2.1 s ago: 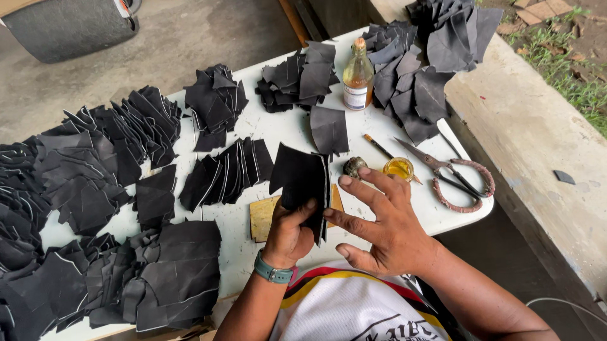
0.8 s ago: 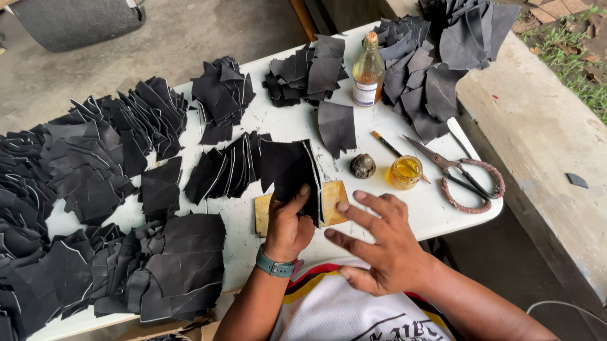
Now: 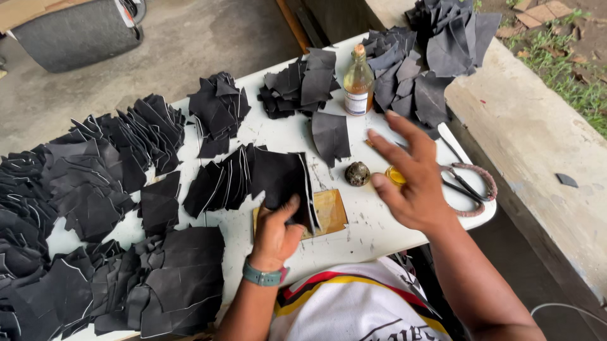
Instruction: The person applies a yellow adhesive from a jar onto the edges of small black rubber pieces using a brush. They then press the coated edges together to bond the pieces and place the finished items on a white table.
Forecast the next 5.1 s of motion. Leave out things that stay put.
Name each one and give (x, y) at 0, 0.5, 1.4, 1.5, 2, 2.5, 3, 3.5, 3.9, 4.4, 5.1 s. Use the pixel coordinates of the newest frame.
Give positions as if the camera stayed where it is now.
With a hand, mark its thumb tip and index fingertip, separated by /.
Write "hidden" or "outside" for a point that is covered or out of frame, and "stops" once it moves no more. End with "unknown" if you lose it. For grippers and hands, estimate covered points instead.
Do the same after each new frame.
stack of black rubber pieces: (284, 182) (291, 133) stops
stack of black rubber pieces: hidden hidden (217, 179) (220, 177) (165, 185) (327, 177) (307, 199) (319, 219) (286, 227) (281, 219) (306, 205)
dark mottled round lump: (357, 173) (357, 173) (357, 173) (357, 173) (357, 173) (357, 173) (357, 173) (357, 173) (348, 163) (369, 163) (432, 141)
left hand: (296, 196)/(296, 177) (297, 141)/(277, 132) (216, 164)/(209, 156) (222, 177)/(210, 164) (185, 170)/(182, 168) (338, 207)/(335, 200) (293, 212)/(294, 199) (295, 223)/(298, 223) (282, 233)/(275, 230) (286, 221)/(283, 207) (308, 207)/(308, 195)
right hand: (372, 178)/(371, 137) (450, 172)/(462, 134) (424, 172)/(435, 139) (416, 173)/(426, 141) (391, 175)/(401, 144) (334, 188)/(354, 145) (331, 192)/(351, 147) (334, 213)/(314, 158) (339, 193)/(323, 158) (374, 183)/(374, 141) (428, 152)/(440, 112)

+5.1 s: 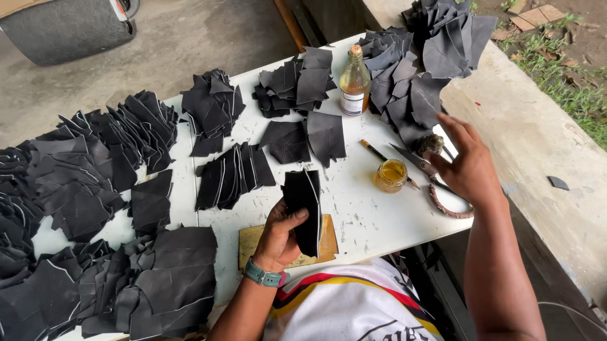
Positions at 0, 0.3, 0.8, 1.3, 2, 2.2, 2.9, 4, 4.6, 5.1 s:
stack of black rubber pieces: (303, 208) (305, 203) (307, 210) (306, 206) (309, 203) (316, 207) (322, 221) (326, 221) (321, 219) (321, 220)
left hand: (305, 210)/(305, 198) (307, 206)/(306, 192) (306, 201)/(295, 176) (294, 191)/(291, 189) (316, 212)/(292, 177) (308, 226)/(323, 202) (308, 240)/(319, 230) (321, 232)/(329, 204) (319, 229)/(322, 200) (317, 229)/(321, 199)
right hand: (425, 157)/(438, 117) (380, 192)/(383, 155) (333, 194)/(333, 156) (328, 197)/(330, 157) (329, 194)/(337, 154) (361, 193)/(370, 149) (388, 200)/(390, 178) (355, 196)/(350, 158) (378, 208)/(365, 183) (359, 215)/(346, 185)

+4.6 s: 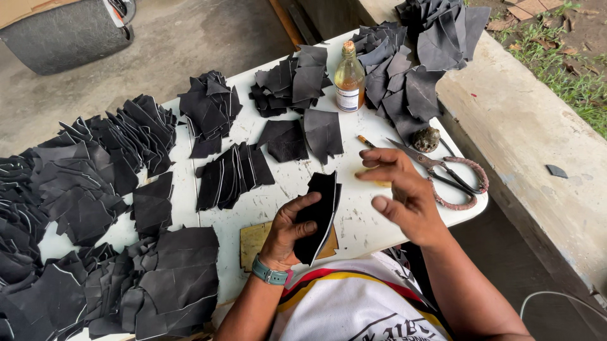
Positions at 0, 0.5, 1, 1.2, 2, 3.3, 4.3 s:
stack of black rubber pieces: (318, 217) (317, 218) (316, 217) (316, 218) (308, 214) (313, 209) (307, 193)
left hand: (316, 227)/(318, 198) (313, 227)/(317, 197) (310, 227)/(314, 198) (311, 229)/(315, 199) (303, 222)/(307, 194) (309, 215)/(310, 189) (304, 204)/(302, 178)
right hand: (372, 204)/(359, 180) (354, 211)/(339, 182) (348, 220)/(338, 187) (349, 209)/(340, 174) (362, 220)/(355, 192) (361, 229)/(339, 189) (338, 253)/(322, 220)

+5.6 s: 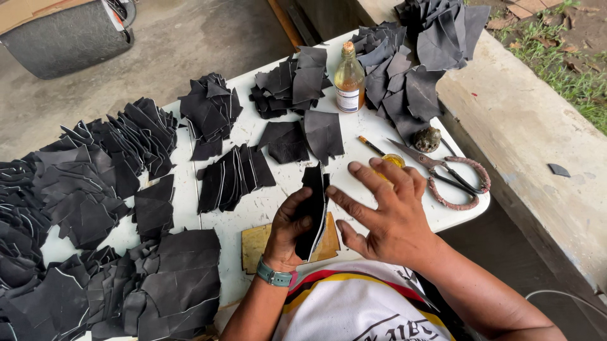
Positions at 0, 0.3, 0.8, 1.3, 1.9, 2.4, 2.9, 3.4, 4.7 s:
stack of black rubber pieces: (313, 210) (313, 211) (315, 215) (310, 211) (311, 199) (308, 196) (307, 201) stops
right hand: (339, 222)/(330, 193) (341, 231)/(329, 199) (373, 188)/(370, 162) (398, 182)/(389, 165) (342, 271)/(320, 230) (335, 275)/(320, 246) (331, 247)/(321, 217) (336, 264)/(322, 228) (401, 204)/(397, 177)

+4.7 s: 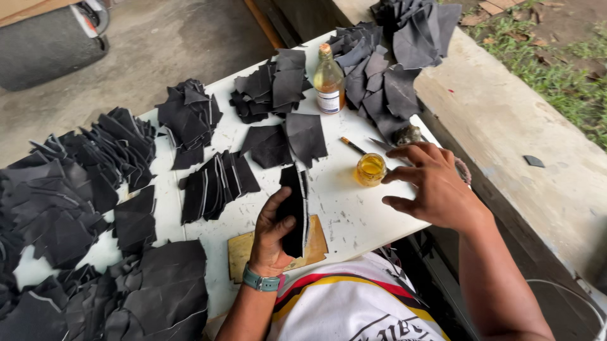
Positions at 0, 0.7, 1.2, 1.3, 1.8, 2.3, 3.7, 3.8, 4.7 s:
stack of black rubber pieces: (295, 208) (308, 220) (299, 209) (297, 209) (295, 203) (287, 200) (293, 223) (293, 224) (298, 225)
left hand: (292, 218)/(288, 189) (306, 231)/(305, 201) (299, 221)/(295, 192) (298, 219)/(294, 192) (294, 214)/(289, 187) (288, 210)/(278, 186) (291, 231)/(288, 204) (293, 231)/(289, 204) (294, 234)/(295, 204)
right hand: (385, 205)/(380, 179) (349, 227)/(328, 195) (337, 256)/(315, 226) (337, 256)/(318, 229) (331, 270)/(310, 242) (324, 263)/(307, 232) (338, 239)/(319, 220) (340, 236)/(320, 216) (344, 201)/(314, 184)

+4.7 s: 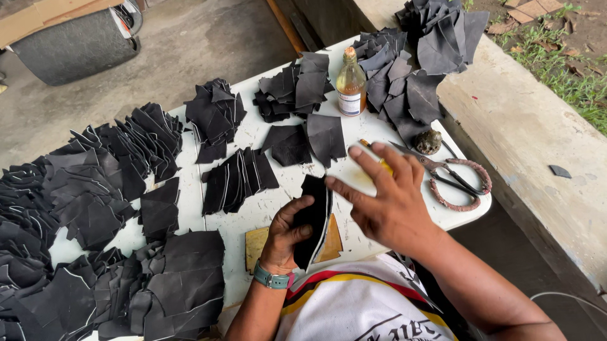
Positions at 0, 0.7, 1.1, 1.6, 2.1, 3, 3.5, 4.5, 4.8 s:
stack of black rubber pieces: (314, 220) (313, 220) (308, 213) (296, 203) (299, 210) (293, 196) (341, 180) (336, 177) (336, 177)
stack of black rubber pieces: hidden hidden hidden hidden hidden hidden hidden (221, 188) (177, 185)
left hand: (310, 229)/(311, 200) (312, 229)/(313, 200) (310, 222)/(308, 194) (301, 213)/(294, 187) (303, 222)/(299, 193) (297, 204)/(295, 179) (341, 186)/(339, 167) (227, 184)/(217, 182) (180, 173)/(179, 175)
right hand: (360, 198)/(331, 179) (360, 210)/(328, 190) (355, 221)/(324, 205) (341, 273)/(308, 262) (346, 220)/(320, 202) (370, 187)/(371, 146) (378, 175)/(401, 120) (397, 167)/(418, 128) (390, 171)/(418, 133)

